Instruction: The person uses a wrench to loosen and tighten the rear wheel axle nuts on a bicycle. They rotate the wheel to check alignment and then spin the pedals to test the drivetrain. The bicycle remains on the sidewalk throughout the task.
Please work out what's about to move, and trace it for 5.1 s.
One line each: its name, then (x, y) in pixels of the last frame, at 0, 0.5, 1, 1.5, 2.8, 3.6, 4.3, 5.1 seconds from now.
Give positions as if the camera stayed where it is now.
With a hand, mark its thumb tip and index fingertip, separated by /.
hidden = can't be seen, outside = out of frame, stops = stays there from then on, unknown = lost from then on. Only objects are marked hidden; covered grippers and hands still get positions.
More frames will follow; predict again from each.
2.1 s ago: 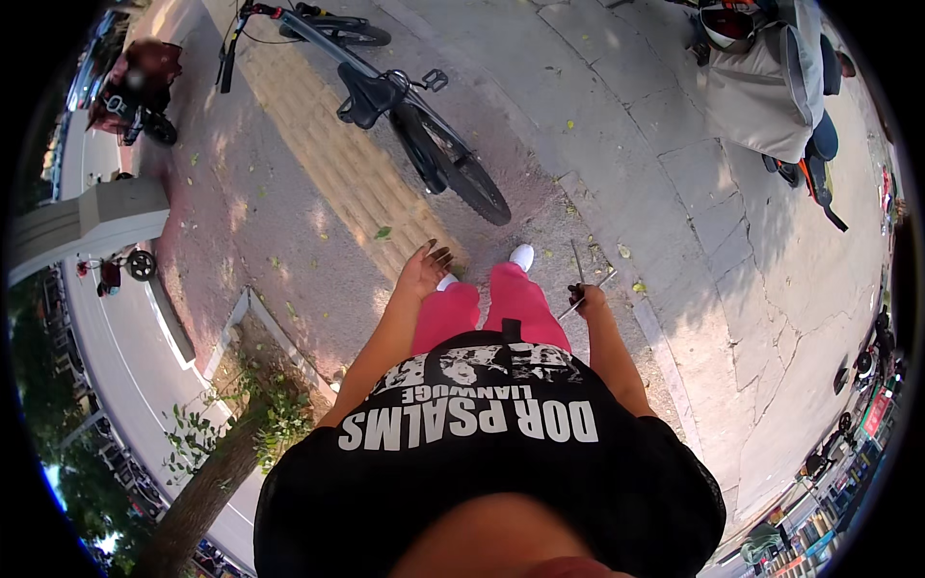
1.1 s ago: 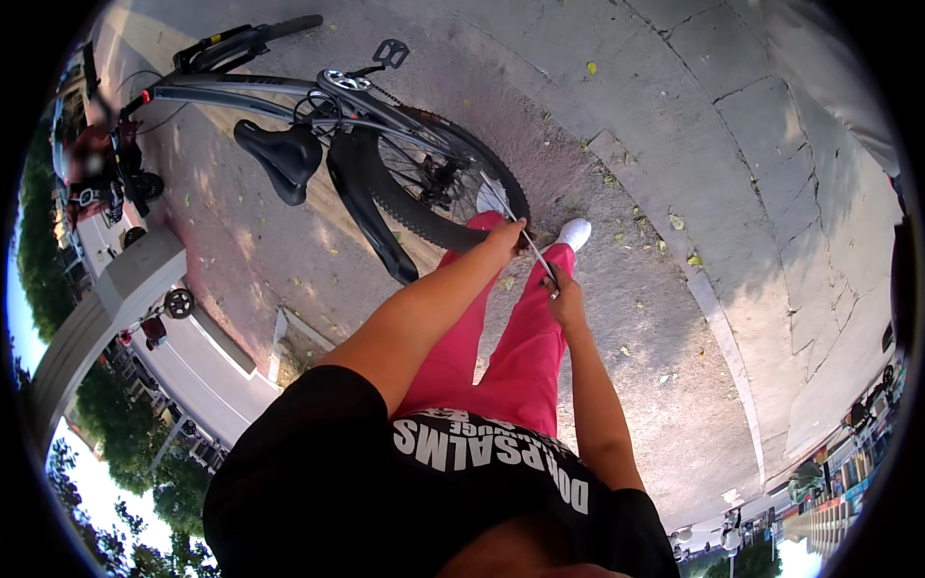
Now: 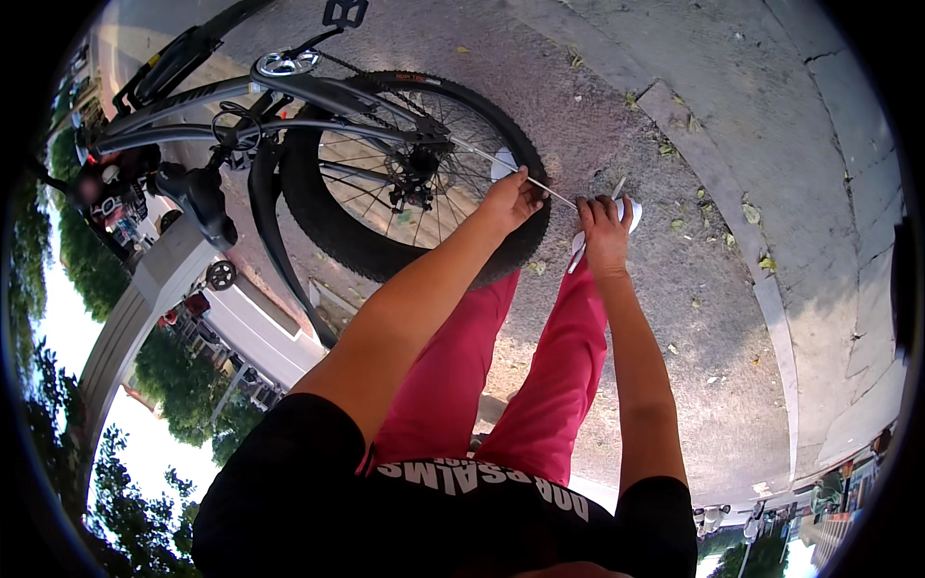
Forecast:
silver T-handle socket wrench: (546, 189) (548, 201) (542, 196) (539, 198) (583, 238) (528, 330) (521, 300) (474, 369)
left hand: (522, 168)/(533, 175) (533, 176)/(541, 188) (535, 176)/(542, 189) (532, 176)/(538, 190) (598, 247)/(602, 261) (537, 331)/(545, 338) (527, 305)/(536, 307) (489, 330)/(487, 336)
right hand: (588, 220)/(583, 201) (604, 217)/(619, 205) (598, 227)/(595, 220) (597, 229)/(596, 226) (636, 303)/(613, 303) (563, 383)/(561, 377) (539, 361)/(542, 352) (469, 382)/(444, 360)

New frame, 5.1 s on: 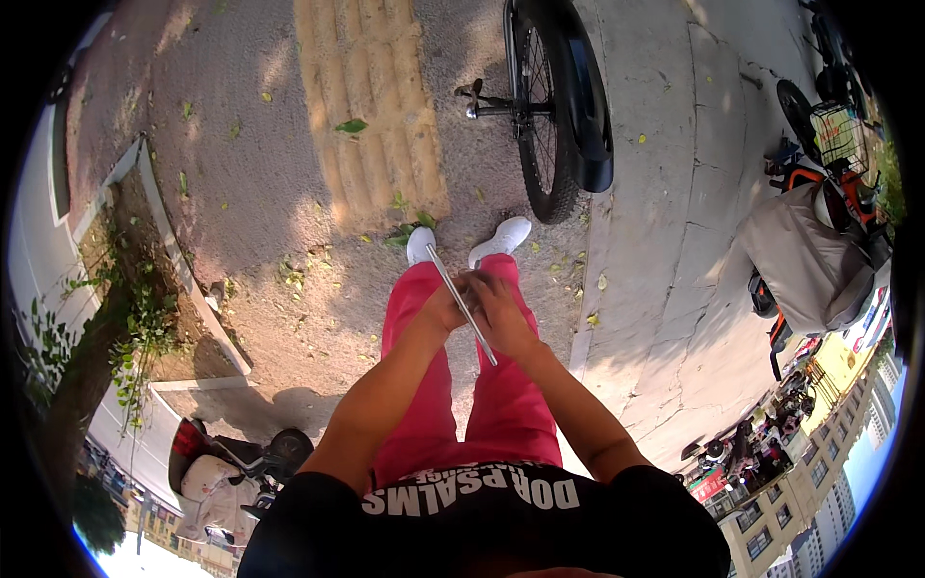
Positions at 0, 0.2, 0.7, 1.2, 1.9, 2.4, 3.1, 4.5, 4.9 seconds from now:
silver T-handle socket wrench: (460, 302) (466, 303) (459, 330) (457, 278) (478, 241) (479, 262) (476, 264) (596, 131) (596, 85)
left hand: (468, 270)/(474, 274) (472, 274)/(478, 277) (473, 282)/(487, 290) (459, 218)/(465, 236) (474, 211)/(476, 223) (483, 272)/(486, 272) (480, 277)/(479, 274) (408, 135)/(412, 131) (460, 22)/(469, 16)
right hand: (480, 308)/(470, 273) (491, 301)/(484, 269) (494, 297)/(481, 277) (482, 302)/(483, 301) (487, 255)/(489, 251) (495, 295)/(488, 301) (484, 293)/(473, 289) (612, 139)/(604, 148) (618, 97)/(619, 109)

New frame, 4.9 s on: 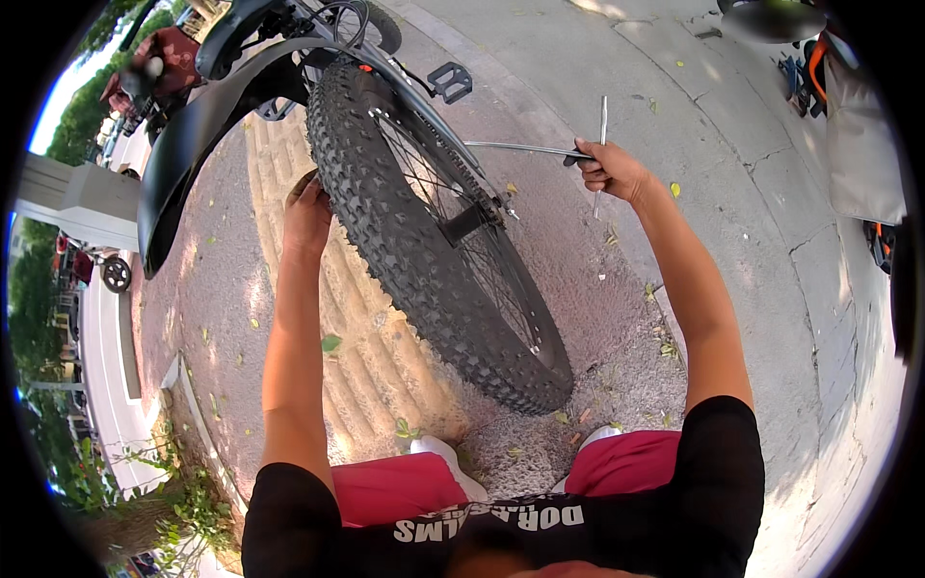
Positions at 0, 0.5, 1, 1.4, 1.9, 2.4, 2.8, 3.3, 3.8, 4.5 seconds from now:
silver T-handle socket wrench: (549, 150) (576, 178) (599, 204) (615, 223) (561, 231) (558, 233) (588, 223) (562, 235) (551, 241) (543, 179)
left hand: (328, 177)/(341, 165) (375, 145)/(404, 141) (348, 135)/(412, 121) (322, 131)/(398, 111) (338, 136)/(380, 121) (330, 146)/(379, 130) (324, 135)/(393, 118) (347, 132)/(382, 131) (350, 139)/(381, 141) (348, 132)/(373, 136)
right hand: (587, 145)/(599, 159) (610, 209)/(611, 219) (595, 223)/(592, 232) (588, 232)/(583, 243) (567, 231)/(567, 246) (569, 231)/(571, 246) (576, 234)/(575, 248) (573, 237)/(573, 251) (560, 257)/(564, 268) (577, 185)/(581, 201)

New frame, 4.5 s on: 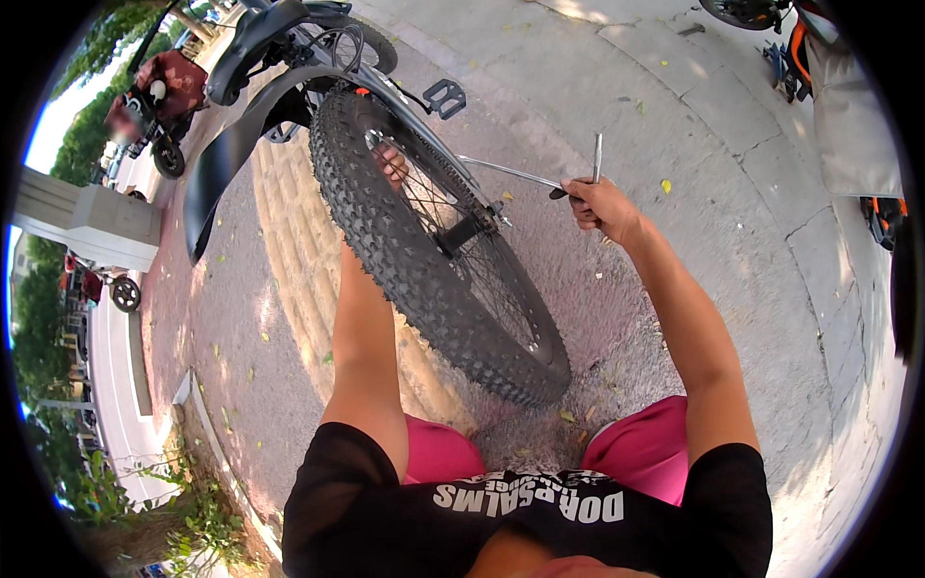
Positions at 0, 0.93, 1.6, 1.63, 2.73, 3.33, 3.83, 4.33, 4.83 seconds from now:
silver T-handle socket wrench: (535, 179) (599, 251) (592, 293) (591, 294) (578, 291) (582, 297) (589, 288) (579, 296) (577, 290)
left hand: (351, 146)/(374, 148) (360, 145)/(380, 149) (360, 146)/(378, 150) (361, 146)/(378, 150) (363, 141)/(379, 143) (368, 136)/(382, 139) (373, 140)/(388, 130) (364, 151)/(393, 138) (350, 149)/(388, 136)
right hand: (568, 182)/(572, 197) (634, 286)/(625, 291) (635, 348)/(633, 340) (634, 348)/(633, 339) (628, 352)/(616, 323) (625, 368)/(633, 377) (641, 344)/(639, 347) (622, 358)/(614, 346) (628, 354)/(624, 323)

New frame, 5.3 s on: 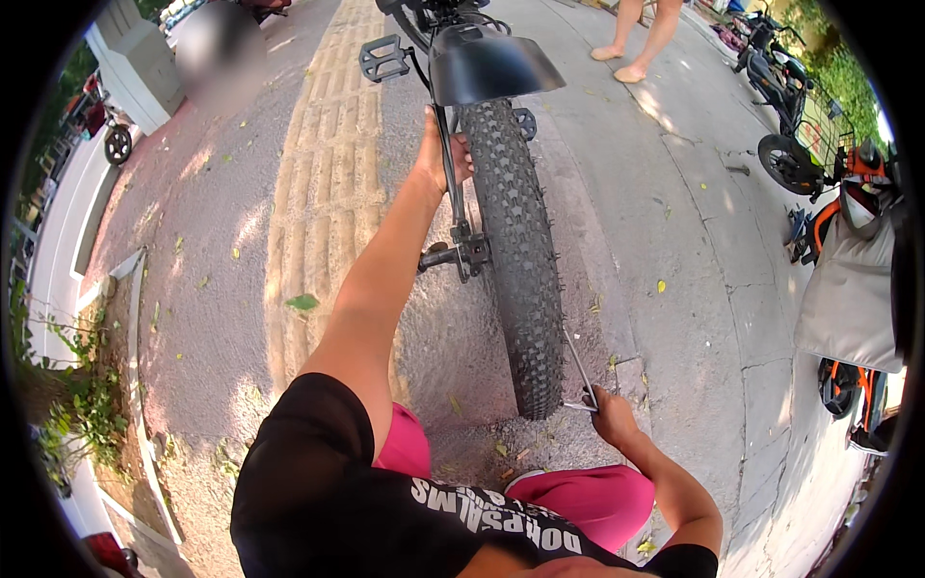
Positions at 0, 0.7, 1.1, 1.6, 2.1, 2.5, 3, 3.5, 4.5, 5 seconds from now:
silver T-handle socket wrench: (578, 361) (584, 370) (574, 362) (581, 355) (585, 332) (588, 287) (563, 234) (565, 243) (601, 358) (586, 346)
left hand: (420, 105)/(477, 128) (423, 109)/(479, 130) (421, 114)/(461, 117) (422, 112)/(462, 119) (426, 118)/(465, 122) (456, 124)/(475, 128) (422, 110)/(466, 130) (415, 105)/(462, 126) (417, 95)/(466, 117) (410, 112)/(460, 128)
right hand: (590, 400)/(591, 393) (589, 394)/(594, 396) (577, 399)/(583, 397) (591, 382)/(584, 386) (606, 382)/(592, 379) (604, 312)/(593, 318) (577, 249)/(582, 262) (585, 269)/(577, 274) (609, 404)/(610, 392) (593, 398)/(599, 383)

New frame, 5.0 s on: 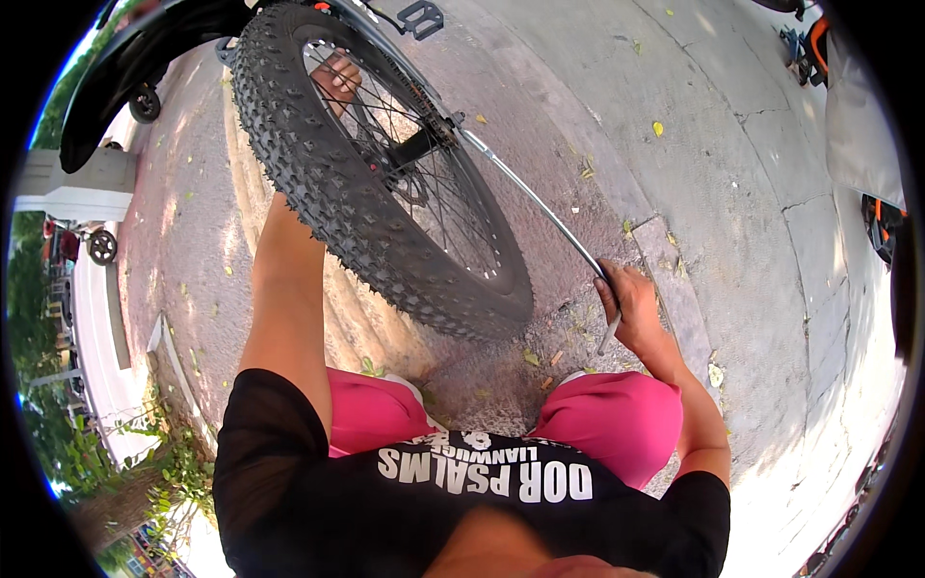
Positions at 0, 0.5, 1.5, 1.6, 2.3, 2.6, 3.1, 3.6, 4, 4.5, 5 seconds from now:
silver T-handle socket wrench: (561, 224) (546, 223) (514, 250) stops
ratchet wrench with black handle: (336, 205) (336, 205) (336, 205) (336, 205) (343, 260) (346, 254) (373, 286) (353, 294) (287, 277) (281, 279) (317, 270)
left hand: (279, 73)/(334, 57) (280, 69)/(336, 52) (321, 43)/(364, 44) (323, 42)/(371, 41) (305, 46)/(363, 44) (308, 44)/(374, 32) (300, 44)/(376, 28) (298, 47)/(381, 28) (298, 45)/(384, 27) (300, 45)/(373, 31) (304, 45)/(370, 33)
right hand: (599, 283)/(601, 264) (603, 272)/(573, 276) (450, 346)/(438, 321) (415, 312)/(411, 279) (358, 234)/(366, 219) (403, 260)/(421, 257) (418, 268)/(433, 275) (411, 273)/(416, 282) (376, 255)/(370, 219) (358, 241)/(361, 215) (381, 245)/(387, 234)

